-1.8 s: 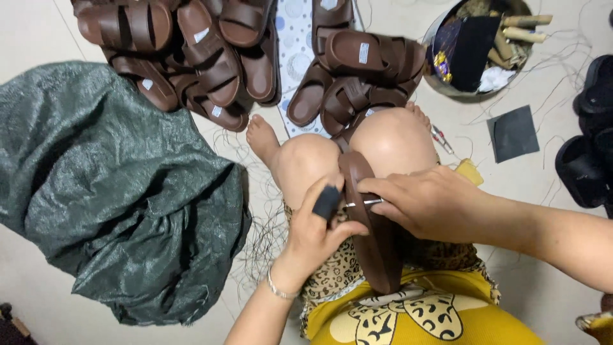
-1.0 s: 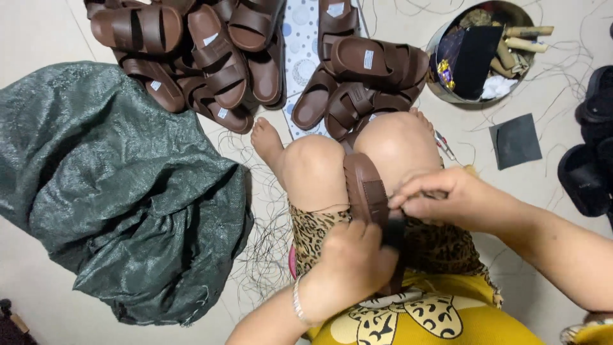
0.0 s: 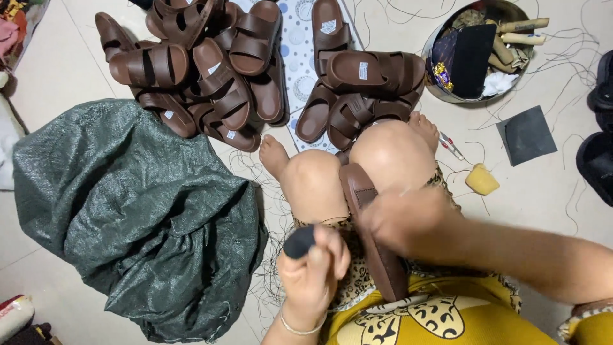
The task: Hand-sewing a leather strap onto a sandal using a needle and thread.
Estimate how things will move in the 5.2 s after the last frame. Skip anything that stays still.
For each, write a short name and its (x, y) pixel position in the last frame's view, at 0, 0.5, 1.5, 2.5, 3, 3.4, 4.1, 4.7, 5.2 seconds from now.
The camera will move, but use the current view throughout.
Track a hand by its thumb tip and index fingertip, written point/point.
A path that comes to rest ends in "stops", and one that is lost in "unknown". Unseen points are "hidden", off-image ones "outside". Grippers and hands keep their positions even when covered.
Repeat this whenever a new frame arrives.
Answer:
metal sewing awl: (421, 200) (434, 193) hidden (367, 206) (429, 186) (422, 195) (409, 212) (394, 217) (408, 209)
dark sewing thread: (333, 221) (317, 206) (407, 185) (417, 168) (395, 196) (328, 208) (373, 205) (379, 219) (382, 204)
left hand: (332, 249)/(332, 240) (273, 223)/(260, 204) (259, 231)/(250, 215) (358, 232)/(338, 194) (340, 220)/(339, 201) (306, 218)/(296, 197) (321, 222)/(317, 202) (318, 221)/(318, 205) (338, 231)/(332, 229)
right hand: (385, 208)/(384, 204) (410, 188)/(402, 172) (452, 172)/(436, 139) (370, 215)/(366, 192) (465, 204)/(414, 196) (422, 253)/(439, 255) (389, 216)/(381, 196) (398, 203)/(391, 193) (389, 212)/(375, 177)

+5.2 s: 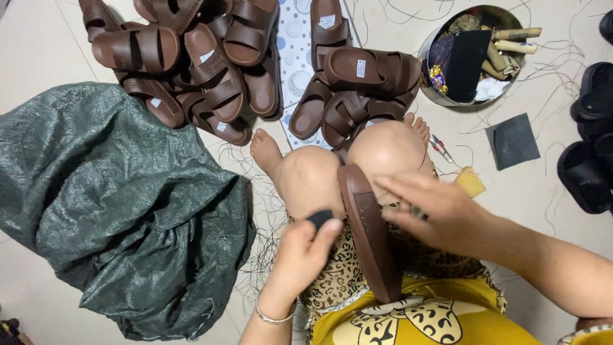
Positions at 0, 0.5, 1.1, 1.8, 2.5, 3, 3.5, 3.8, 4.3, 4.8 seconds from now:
metal sewing awl: (412, 210) (405, 205) (398, 200) (388, 197) (371, 202) (439, 198) (459, 198) (424, 201) (383, 201) (405, 200)
dark sewing thread: (385, 204) (362, 210) (337, 217) (339, 208) (341, 199) (341, 206) (393, 193) (378, 210) (372, 206) (337, 210)
left hand: (340, 230)/(333, 228) (356, 235)/(344, 250) (346, 235)/(330, 180) (365, 228)/(349, 170) (341, 217)/(345, 211) (334, 212)/(329, 189) (330, 216)/(327, 193) (335, 217)/(332, 195) (330, 214)/(328, 193) (316, 210)/(316, 196)
right hand: (392, 212)/(380, 176) (401, 182)/(408, 206) (423, 228)/(379, 209) (411, 212)/(378, 192) (383, 203)/(377, 190) (419, 214)/(412, 214) (427, 221)/(438, 226) (398, 216)/(405, 220) (403, 196)/(391, 175) (406, 174)/(406, 172)

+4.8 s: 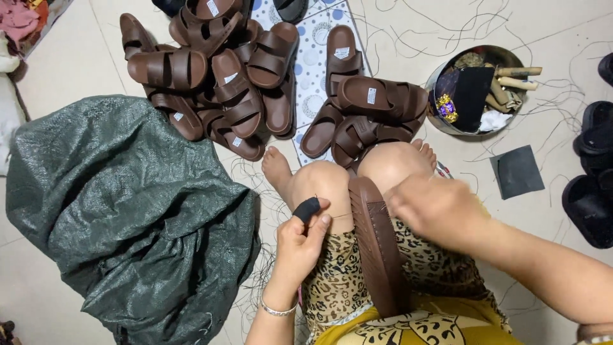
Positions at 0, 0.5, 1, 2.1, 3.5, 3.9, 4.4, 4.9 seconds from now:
brown sandal with stitched sole: (379, 247) (379, 247) (384, 250) (368, 212) (373, 223) (374, 232) (370, 223) (370, 222)
metal sewing awl: (408, 212) (433, 210) (425, 227) hidden (412, 207) (401, 208) (387, 211) (436, 211)
dark sewing thread: (343, 216) (395, 199) (314, 210) (408, 167) (399, 170) (399, 170) (356, 213) (383, 213)
left hand: (322, 219)/(322, 205) (353, 233)/(338, 221) (371, 234)/(346, 243) (287, 253)/(287, 242) (374, 235)/(361, 181) (379, 228)/(363, 177) (352, 227)/(359, 220) (329, 215)/(326, 197)
right hand: (408, 187)/(409, 186) (410, 204)/(410, 161) (397, 230)/(387, 236) (364, 213)/(376, 177) (441, 228)/(395, 208) (396, 209)/(396, 195) (392, 214)/(388, 192) (439, 230)/(422, 218)

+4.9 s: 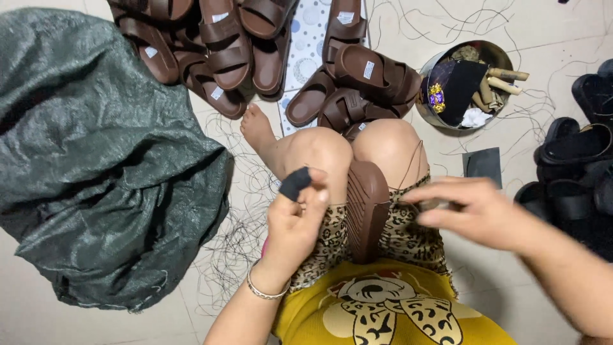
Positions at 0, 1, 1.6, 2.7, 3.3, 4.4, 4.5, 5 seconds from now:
metal sewing awl: (436, 204) (421, 187) hidden (407, 204) (402, 193) (438, 212) (432, 210) (498, 163)
dark sewing thread: (387, 201) (379, 192) hidden (389, 137) (389, 137) (385, 204) (388, 203) (384, 196)
left hand: (325, 197)/(324, 177) (340, 218)/(330, 207) (360, 233)/(334, 248) (363, 219)/(360, 160) (373, 210)/(362, 156) (321, 201)/(320, 186) (314, 194)/(307, 171) (341, 209)/(340, 192)
right hand: (436, 223)/(419, 209) (404, 189)/(395, 170) (394, 190)/(386, 214) (420, 229)/(388, 201) (411, 209)/(389, 191) (438, 237)/(414, 211) (411, 226)/(410, 223) (420, 191)/(415, 188)

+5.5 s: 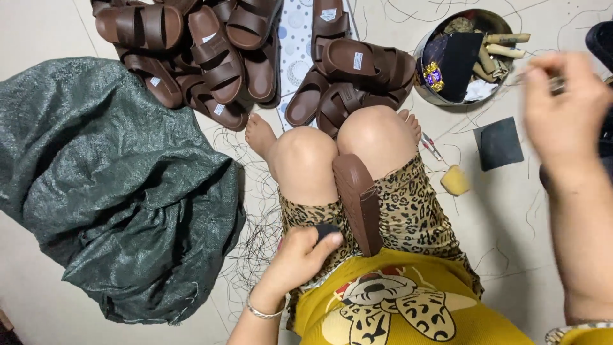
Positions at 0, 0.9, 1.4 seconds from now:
metal sewing awl: (556, 84) (491, 120) (473, 130)
dark sewing thread: (375, 186) (312, 169) (288, 185)
left hand: (335, 238)/(322, 254) (252, 93)/(270, 95) (182, 173)/(183, 179)
right hand: (520, 81)/(523, 77) (389, 200)/(397, 218) (458, 131)/(457, 129)

